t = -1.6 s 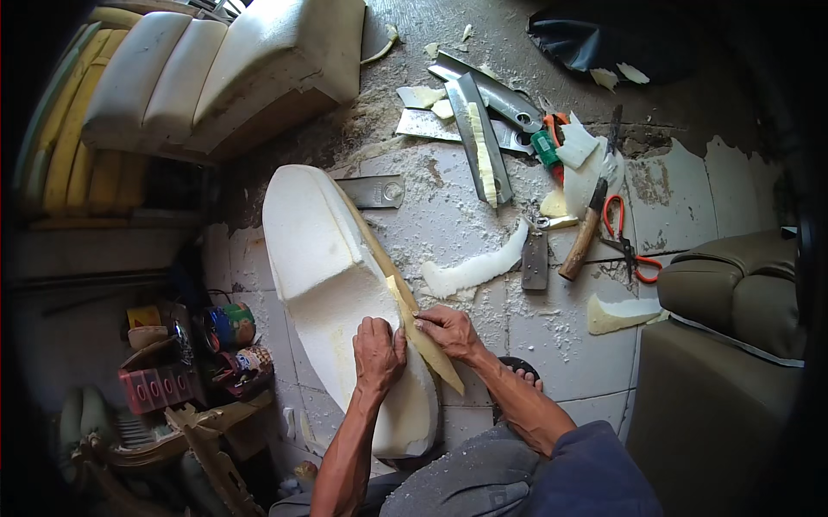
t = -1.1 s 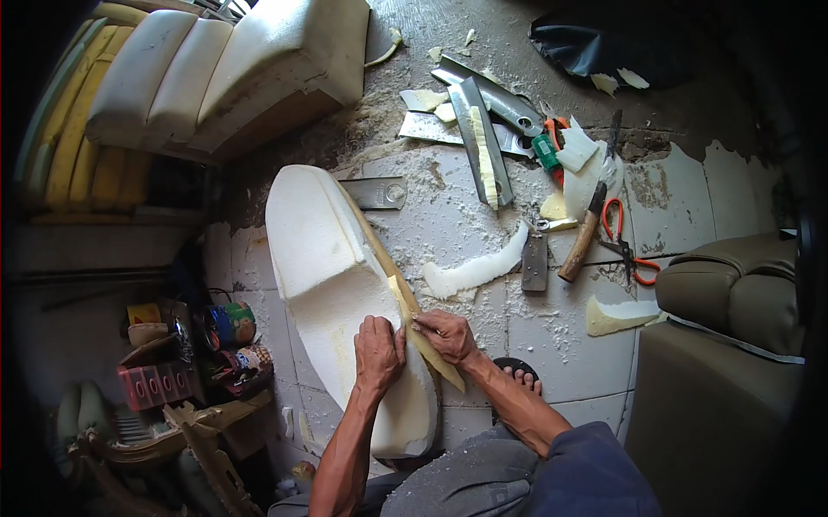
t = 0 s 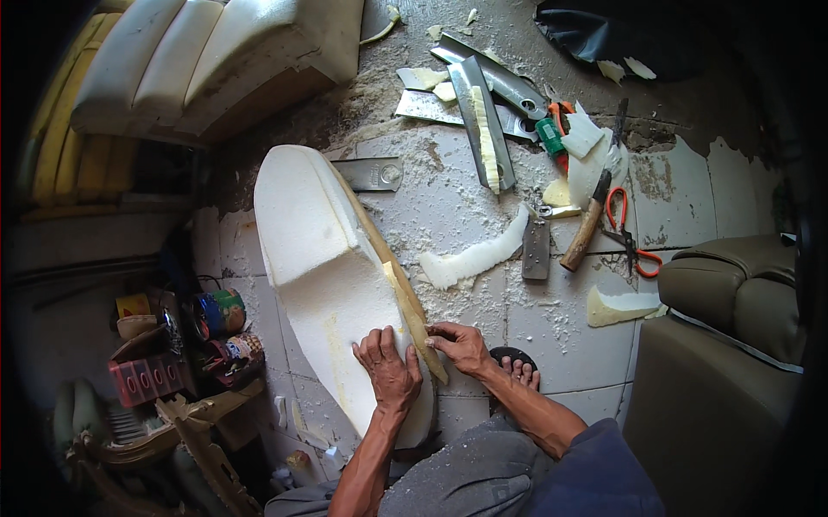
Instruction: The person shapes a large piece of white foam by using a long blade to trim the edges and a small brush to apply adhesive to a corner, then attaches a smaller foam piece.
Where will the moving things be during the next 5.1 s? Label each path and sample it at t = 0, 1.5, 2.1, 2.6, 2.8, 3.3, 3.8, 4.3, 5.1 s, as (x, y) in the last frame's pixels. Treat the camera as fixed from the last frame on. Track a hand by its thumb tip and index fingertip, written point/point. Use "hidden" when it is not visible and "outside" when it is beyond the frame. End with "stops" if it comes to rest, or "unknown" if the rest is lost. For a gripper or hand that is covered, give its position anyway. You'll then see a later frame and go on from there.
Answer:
large white foam seat: (338, 290) (334, 281) (322, 270) (324, 272) (315, 271) (323, 270) (308, 275) (324, 266) (313, 262)
yellow foam strip: (415, 323) (396, 288) (389, 279) (392, 267) (392, 273) (382, 271) (369, 256) (400, 271) (383, 272)
left hand: (413, 351)/(388, 328) (409, 347)/(370, 303) (384, 316)/(368, 281) (405, 326)/(393, 292) (390, 314)/(378, 278) (365, 307)/(361, 282) (339, 283)/(317, 255) (399, 312)/(384, 273) (358, 282)/(349, 250)
right hand: (429, 341)/(427, 330) (422, 337)/(422, 323) (414, 285)/(424, 255) (385, 278)/(400, 249) (384, 249)/(392, 234) (366, 307)/(346, 283) (368, 253)/(370, 228) (411, 249)/(415, 235) (350, 324)/(343, 281)

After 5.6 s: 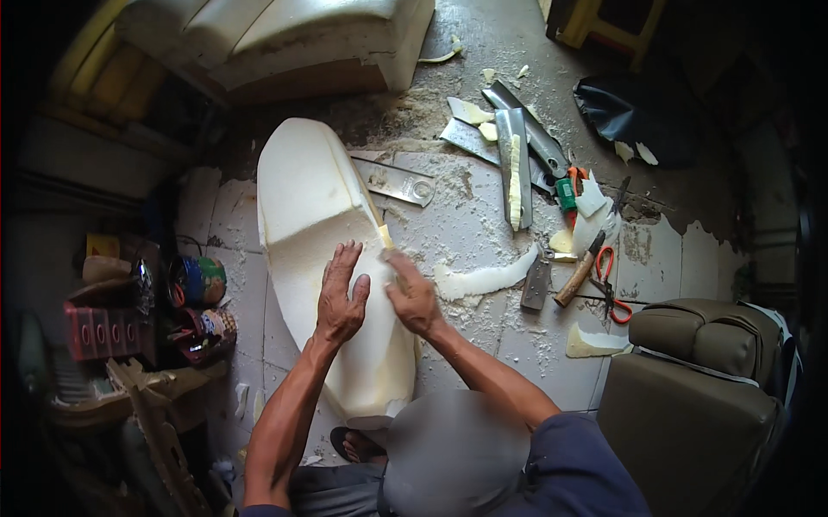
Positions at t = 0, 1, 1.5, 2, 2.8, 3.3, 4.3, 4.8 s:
large white foam seat: (334, 265) (326, 256) (333, 258) (331, 264) (338, 296) (357, 316) (270, 271) (224, 298)
yellow foam strip: (392, 256) (392, 256) (392, 256) (392, 256) (392, 256) (392, 256) (392, 256) (218, 317)
flat metal plate with hole: (392, 181) (392, 181) (392, 181) (392, 181) (392, 181) (392, 181) (473, 237) (382, 421)
left hand: (368, 280)/(362, 246) (373, 324)/(362, 290) (350, 343)/(343, 309) (353, 332)/(341, 297) (323, 281)/(303, 256) (442, 451)/(448, 424) (320, 401)/(328, 391) (233, 415)/(239, 409)
right hand: (387, 284)/(387, 255) (372, 323)/(374, 291) (349, 335)/(337, 296) (349, 319)/(336, 285) (334, 272)/(330, 239) (428, 297)/(427, 273) (492, 282)/(492, 264) (428, 391)/(413, 385)

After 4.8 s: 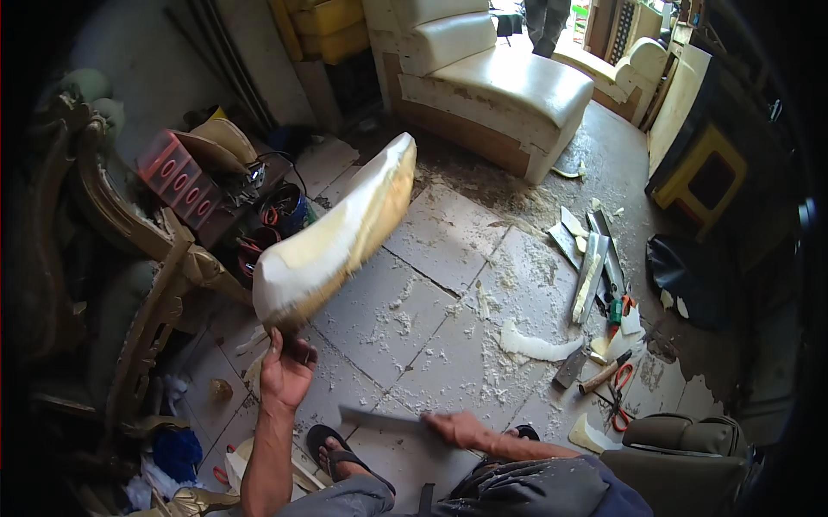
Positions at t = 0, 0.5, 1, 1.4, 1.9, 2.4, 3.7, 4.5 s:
large white foam seat: (339, 235) (332, 214) (336, 211) (382, 239) (429, 249) (415, 283) stops
yellow foam strip: (369, 233) (362, 204) (373, 198) (421, 256) (474, 285) stops
flat metal plate with hole: (388, 424) (363, 409) (467, 260) (559, 261) (534, 332) (528, 339) stops
long knife with wooden handle: (621, 359) (621, 359) (621, 359) (621, 359) (621, 359) (626, 349) (577, 239) (554, 292)
dark rectangular sharpening stone: (569, 370) (569, 370) (569, 370) (569, 370) (569, 370) (569, 370) (503, 309) (397, 298)
left hand: (268, 334)/(279, 332) (264, 296)/(272, 309) (276, 290)/(283, 309) (355, 377)/(361, 386) (442, 261)/(444, 234) (460, 309)/(455, 278) (492, 309)/(513, 307) (361, 308)/(383, 297)
right hand: (438, 420)/(426, 410) (411, 408)/(401, 397) (496, 309)/(497, 302) (568, 304)/(579, 288) (543, 363)/(555, 354) (600, 380)/(618, 378) (535, 327)/(539, 321) (558, 341)/(556, 358)

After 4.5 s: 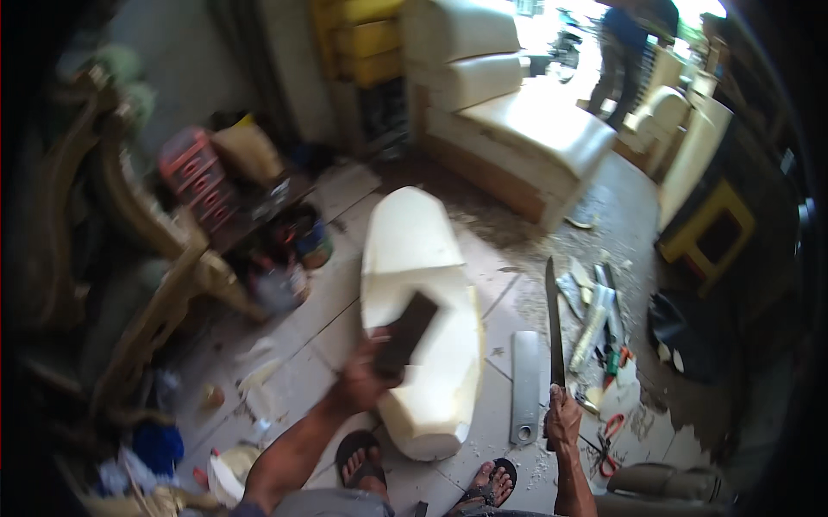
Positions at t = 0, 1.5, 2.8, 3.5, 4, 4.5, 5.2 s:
long knife with wooden handle: (556, 343) (474, 322) (471, 362) (475, 397) (468, 406) (522, 406) (475, 353)
left hand: (372, 341)/(394, 333) (454, 331)/(451, 302) (450, 320)/(445, 291) (446, 317)/(441, 288) (445, 312)/(440, 285) (442, 311)/(437, 285) (442, 356)/(443, 325)
right hand: (554, 389)/(550, 405) (469, 373)/(478, 359) (461, 419)/(472, 403) (460, 444)/(473, 427) (453, 459)/(464, 444) (502, 444)/(511, 432) (470, 418)/(476, 403)

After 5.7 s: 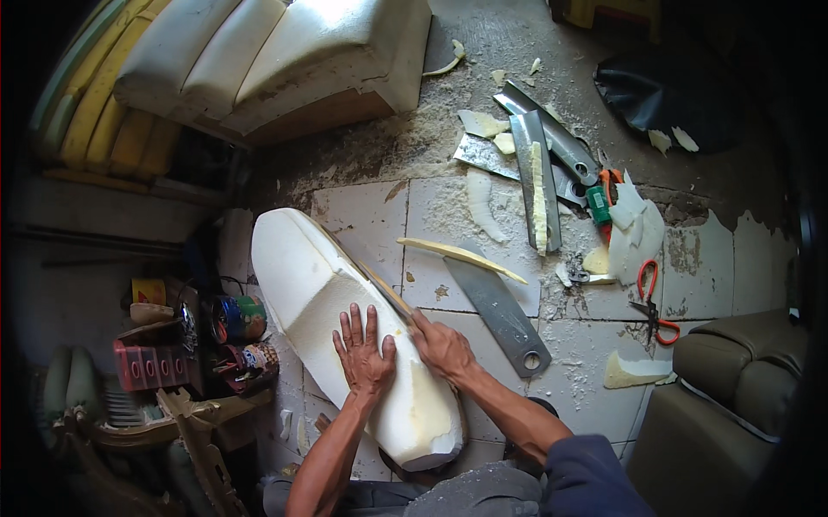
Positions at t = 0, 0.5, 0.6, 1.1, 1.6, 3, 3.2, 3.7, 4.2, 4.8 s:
long knife with wooden handle: (382, 291) (573, 255) (597, 252) (597, 252) (591, 248) (426, 346) (422, 334) (433, 341) (421, 329) (456, 334)
left hand: (390, 341)/(369, 310) (377, 321)/(356, 294) (407, 332)/(392, 303) (438, 355)/(433, 353) (394, 334)/(379, 304) (398, 325)/(361, 290) (397, 324)/(360, 289) (396, 324)/(359, 289) (396, 324)/(360, 289) (398, 324)/(370, 291)
right hand: (417, 340)/(421, 317) (559, 329)/(582, 303) (537, 338)/(554, 312) (490, 362)/(495, 337) (606, 317)/(619, 299) (465, 402)/(464, 380) (459, 392)/(459, 369) (462, 384)/(464, 361) (459, 384)/(459, 361) (482, 383)/(485, 362)

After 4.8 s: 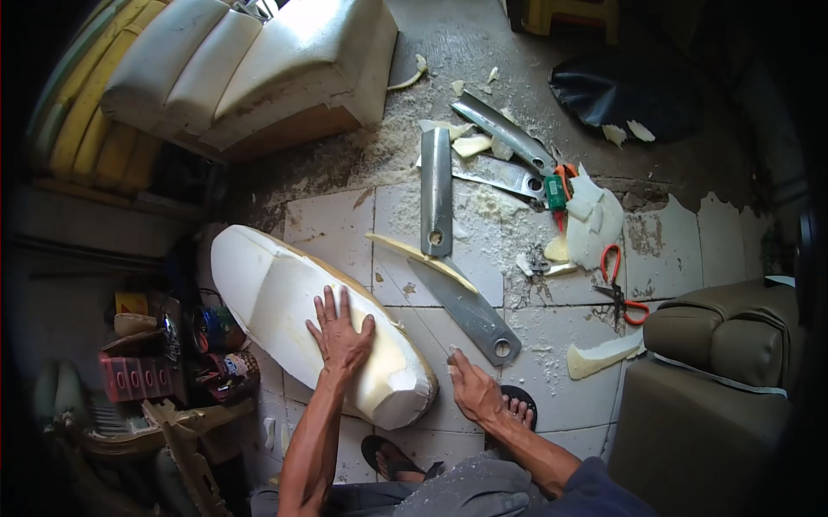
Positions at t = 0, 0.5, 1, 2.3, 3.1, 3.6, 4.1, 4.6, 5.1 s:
large white foam seat: (323, 323) (309, 315) (311, 322) (311, 319) (312, 317) (312, 318) (314, 319) (319, 319) (321, 321)
long knife with wooden handle: (427, 326) (493, 291) (414, 309) (328, 319) (335, 327) (341, 335) (348, 346) (360, 360) (363, 363)
left hand: (372, 320)/(344, 290) (460, 366)/(460, 362) (318, 291)/(306, 272) (331, 301)/(324, 275) (329, 299)/(322, 273) (331, 299)/(324, 272) (328, 300)/(321, 272) stops
right hand: (456, 374)/(457, 354) (521, 360)/(526, 340) (442, 355)/(435, 310) (362, 380)/(359, 352) (370, 391)/(368, 362) (376, 401)/(372, 370) (383, 415)/(379, 385) (394, 431)/(393, 403) (396, 432)/(395, 407)

